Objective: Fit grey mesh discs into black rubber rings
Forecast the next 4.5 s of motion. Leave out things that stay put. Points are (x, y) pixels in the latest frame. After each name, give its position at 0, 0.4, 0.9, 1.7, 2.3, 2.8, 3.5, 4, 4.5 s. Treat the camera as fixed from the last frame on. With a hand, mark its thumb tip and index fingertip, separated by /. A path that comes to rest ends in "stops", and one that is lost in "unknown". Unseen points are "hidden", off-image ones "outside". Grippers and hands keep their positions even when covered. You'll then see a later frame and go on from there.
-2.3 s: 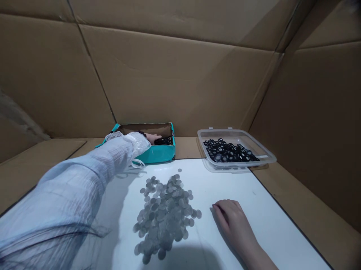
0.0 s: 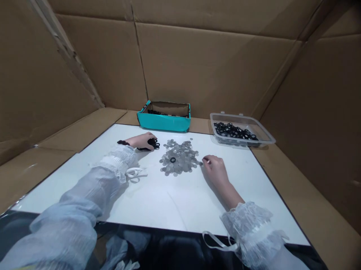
black rubber ring: (173, 160) (173, 160) (174, 158) (197, 158) (198, 157) (197, 156) (185, 163) (169, 168) (174, 167)
grey mesh disc: hidden hidden hidden hidden hidden (165, 155) (160, 152) (151, 157) (171, 169)
left hand: (153, 148)/(157, 141) (143, 139)/(146, 135) (122, 154)/(124, 152) (120, 152)/(120, 152) (138, 141)/(139, 140) (165, 157)/(166, 157) (161, 152)/(160, 153) (153, 157)/(151, 158) (172, 170)/(170, 169)
right hand: (204, 161)/(202, 162) (175, 161)/(175, 160) (176, 160)/(174, 160) (195, 158)/(197, 158) (198, 157)/(199, 158) (194, 154)/(196, 158) (183, 162)/(182, 163) (168, 168)/(167, 169) (171, 168)/(174, 172)

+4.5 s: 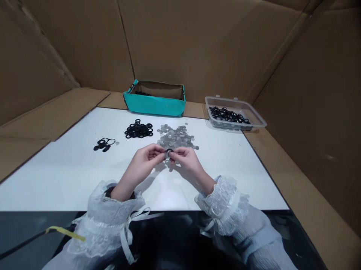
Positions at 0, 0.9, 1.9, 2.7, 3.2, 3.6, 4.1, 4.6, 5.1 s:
left hand: (168, 154)/(166, 154) (168, 159)/(166, 164) (171, 156)/(170, 158) (168, 153)/(171, 153) (171, 156)/(169, 158) (168, 155)/(170, 154) (169, 156)/(169, 157) (167, 154)/(170, 153) (170, 157)/(168, 157)
right hand: (167, 153)/(170, 157) (169, 162)/(172, 167) (168, 158)/(171, 161) (167, 156)/(171, 157) (169, 159)/(170, 162) (168, 157)/(170, 160) (169, 159)/(170, 163) (168, 159)/(169, 159) (168, 160)/(171, 162)

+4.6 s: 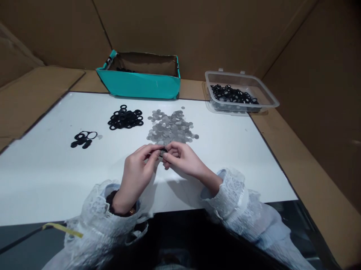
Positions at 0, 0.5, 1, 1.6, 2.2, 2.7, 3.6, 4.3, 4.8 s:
black rubber ring: (162, 152) (164, 153) (164, 152) (165, 152) (165, 152) (165, 153) (161, 153) (158, 154) (158, 162)
grey mesh disc: (162, 153) (163, 155) (163, 153) (164, 153) (165, 152) (165, 153) (161, 153) (158, 153) (158, 161)
left hand: (160, 151)/(164, 149) (163, 154)/(162, 153) (162, 152)/(162, 150) (162, 153)/(164, 149) (168, 158)/(163, 145) (165, 157)/(163, 149) (157, 152)/(159, 149) (155, 156)/(155, 154) (153, 161)/(157, 162)
right hand: (161, 156)/(163, 155) (162, 157)/(165, 159) (161, 153)/(164, 152) (161, 154)/(165, 154) (161, 153)/(166, 154) (161, 154)/(166, 156) (159, 155)/(164, 155) (162, 154)/(159, 153) (165, 165)/(157, 167)

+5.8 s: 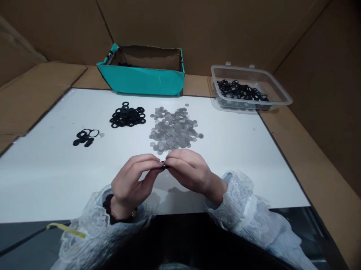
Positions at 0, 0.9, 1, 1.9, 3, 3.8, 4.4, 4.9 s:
black rubber ring: (165, 165) (166, 159) (167, 159) (161, 156) (160, 153) (165, 156) (169, 151) (179, 144)
grey mesh disc: (165, 164) (166, 159) (167, 159) (161, 156) (160, 153) (165, 156) (169, 151) (179, 144)
left hand: (160, 164)/(161, 165) (165, 159)/(165, 156) (164, 160)/(165, 156) (158, 158)/(159, 158) (161, 154)/(162, 154) (170, 161)/(168, 161) (176, 164)/(173, 157) (184, 152)/(180, 149)
right hand: (169, 167)/(159, 170) (162, 161)/(169, 162) (163, 161)/(169, 162) (162, 160)/(163, 158) (162, 156)/(155, 153) (169, 156)/(163, 151) (171, 152)/(164, 149) (177, 146)/(172, 146)

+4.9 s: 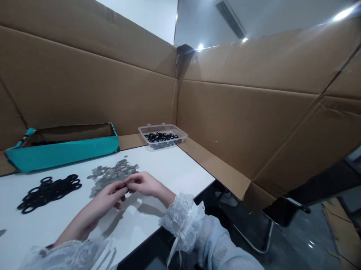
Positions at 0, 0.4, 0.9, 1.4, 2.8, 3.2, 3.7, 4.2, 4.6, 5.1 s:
black rubber ring: (126, 184) (131, 178) hidden hidden hidden hidden hidden hidden hidden hidden
grey mesh disc: (126, 184) (131, 178) hidden hidden hidden hidden hidden hidden hidden hidden
black rubber ring: hidden hidden hidden (54, 191) (101, 181) (105, 183) (107, 182) (113, 182) (114, 183) (105, 182)
grey mesh disc: hidden hidden hidden hidden hidden (132, 172) (130, 172) (115, 181) (115, 182) (106, 184)
left hand: (130, 186)/(128, 189) (139, 180)/(135, 182) (58, 181)/(62, 180) (59, 190)/(59, 187) (101, 185)/(103, 176) (104, 185)/(107, 180) (106, 184)/(109, 179) (109, 185)/(115, 180) (115, 185)/(115, 186) (104, 183)/(104, 185)
right hand: (126, 188)/(120, 189) (133, 179)/(127, 180) (154, 132)/(156, 129) (140, 152)/(138, 154) (130, 174)/(128, 175) (133, 174)/(131, 174) (131, 174)/(131, 172) (110, 187)/(115, 184) (109, 186)/(118, 187) (104, 186)/(112, 188)

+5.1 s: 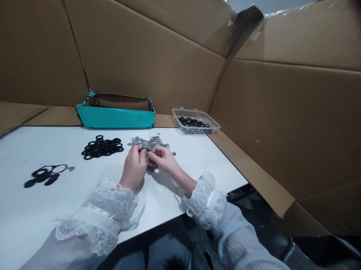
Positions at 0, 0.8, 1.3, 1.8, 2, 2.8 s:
black rubber ring: (146, 151) (151, 152) (151, 156) (152, 157) (152, 159) (153, 160)
grey mesh disc: (147, 152) (151, 152) (151, 155) (153, 157) stops
left hand: (145, 151)/(145, 153) (151, 152)/(148, 157) (154, 158)/(150, 164) (153, 157)/(150, 161) (154, 159)/(151, 164) (156, 162)/(153, 166)
right hand: (144, 154)/(151, 158) (149, 152)/(154, 159) (151, 154)/(159, 163) stops

